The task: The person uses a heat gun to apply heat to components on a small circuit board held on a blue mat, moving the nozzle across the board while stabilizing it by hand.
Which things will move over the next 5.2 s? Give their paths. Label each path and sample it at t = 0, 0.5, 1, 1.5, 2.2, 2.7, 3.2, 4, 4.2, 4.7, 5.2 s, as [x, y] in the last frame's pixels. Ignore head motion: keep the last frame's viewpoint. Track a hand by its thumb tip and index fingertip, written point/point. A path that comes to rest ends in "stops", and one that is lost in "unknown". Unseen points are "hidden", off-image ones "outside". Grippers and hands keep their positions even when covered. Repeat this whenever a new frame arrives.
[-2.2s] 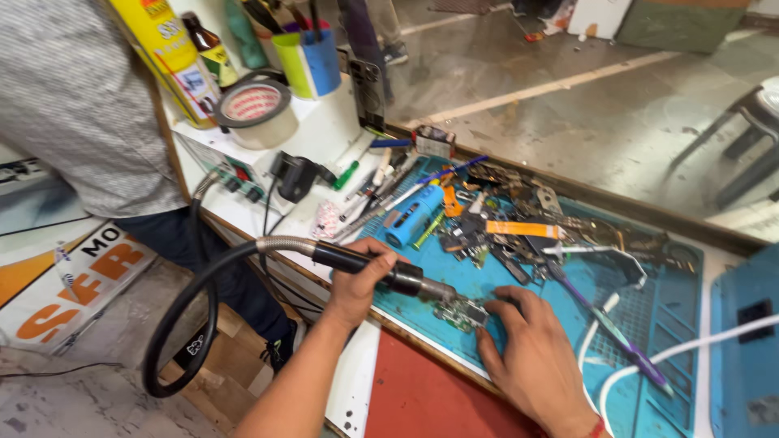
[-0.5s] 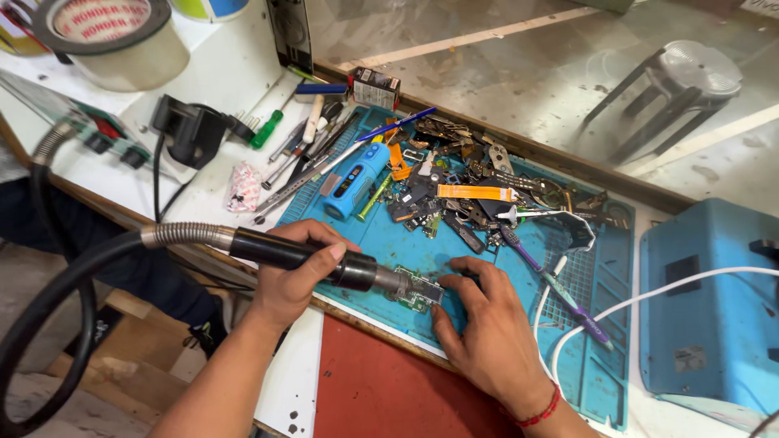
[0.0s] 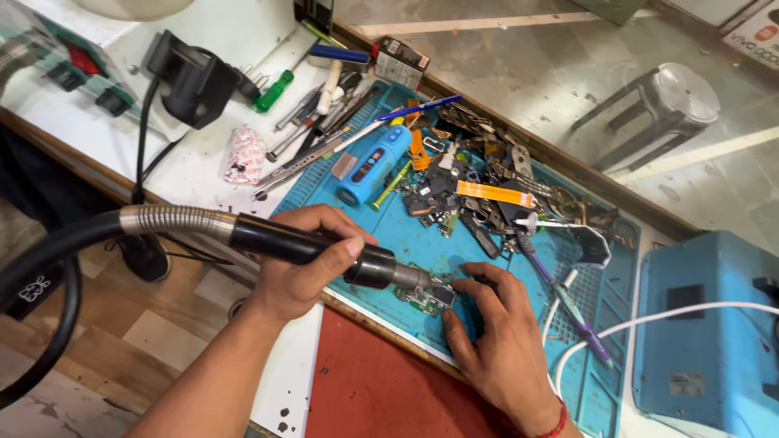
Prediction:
black heat gun with hose: [314, 251] [308, 258] [308, 257] [302, 258] [308, 260] [305, 263] [298, 265] [304, 272] [292, 259] stops
small green circuit board: [427, 293] [434, 285] [433, 282] [441, 284] stops
left hand: [355, 245]/[357, 248] [352, 249]/[351, 246] [352, 250]/[354, 244] [342, 249]/[347, 244] [354, 254]/[352, 249] [348, 261]/[348, 255] [339, 264]/[339, 257] [347, 270]/[346, 260] [330, 250]/[331, 245] stops

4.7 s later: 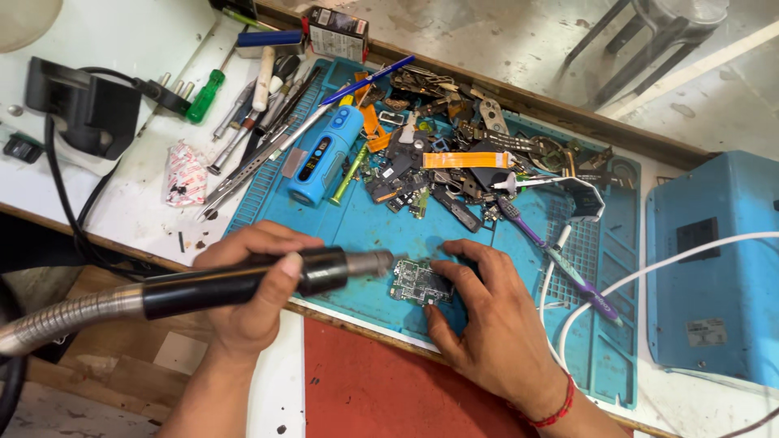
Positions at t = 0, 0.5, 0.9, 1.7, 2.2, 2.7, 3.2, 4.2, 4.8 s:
black heat gun with hose: [248, 281] [242, 283] [244, 296] [247, 287] [248, 288] [257, 296] [259, 292] [256, 291] [256, 285]
right hand: [433, 311]/[439, 265] [432, 310]/[439, 262] [431, 311]/[438, 263] [433, 310]/[441, 266] [431, 310]/[439, 264] [436, 312]/[445, 266] [430, 305]/[515, 238] [428, 305]/[445, 258] [433, 304]/[449, 259]

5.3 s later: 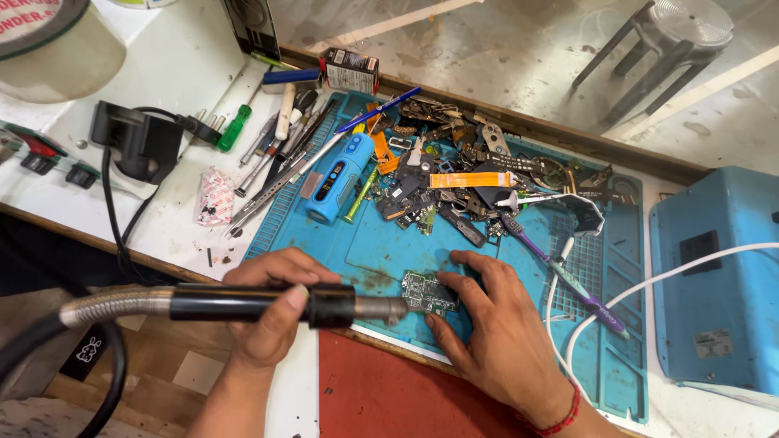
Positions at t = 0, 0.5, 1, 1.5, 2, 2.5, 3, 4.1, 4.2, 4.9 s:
black heat gun with hose: [263, 304] [268, 312] [263, 300] [267, 299] [265, 304] [272, 311] [273, 304] [268, 310] [266, 300] [280, 309]
small green circuit board: [430, 293] [424, 292] [421, 293] [421, 294] [421, 296] [420, 294] [415, 295] stops
left hand: [298, 285]/[307, 277] [313, 294]/[315, 285] [301, 286]/[307, 276] [309, 286]/[312, 279] [306, 289]/[309, 279] [315, 299]/[319, 285] [317, 292]/[316, 278] [312, 295]/[314, 280] [312, 292]/[314, 278] [326, 298]/[324, 284]

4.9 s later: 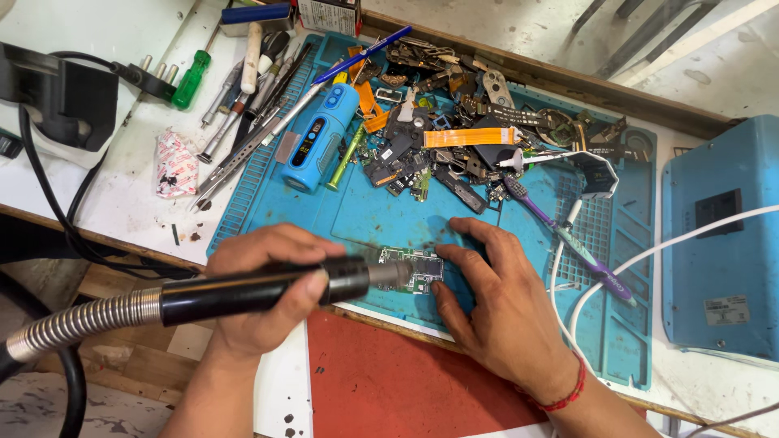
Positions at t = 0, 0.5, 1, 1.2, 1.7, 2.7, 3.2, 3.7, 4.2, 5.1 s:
right hand: [438, 289]/[443, 250] [439, 290]/[444, 251] [439, 290]/[445, 251] [439, 288]/[445, 250] [441, 289]/[445, 249] [442, 288]/[452, 253] [445, 290]/[452, 253] [444, 290]/[451, 254] [442, 293]/[447, 253] [443, 306]/[457, 252]

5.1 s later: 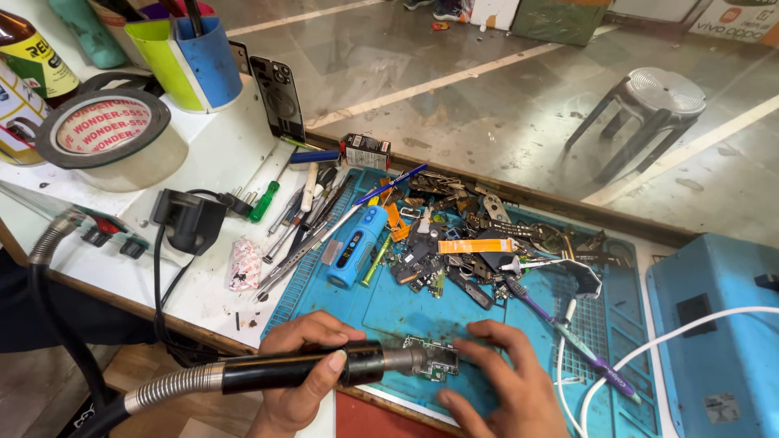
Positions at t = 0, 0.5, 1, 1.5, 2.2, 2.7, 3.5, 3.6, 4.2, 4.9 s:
right hand: [457, 389]/[468, 338] [458, 377]/[458, 341] [452, 382]/[459, 342] [453, 382]/[451, 344] [450, 383]/[449, 345] [450, 382]/[451, 345] [449, 381]/[449, 344] [450, 382]/[449, 344] [446, 382]/[454, 336] [445, 382]/[452, 335]

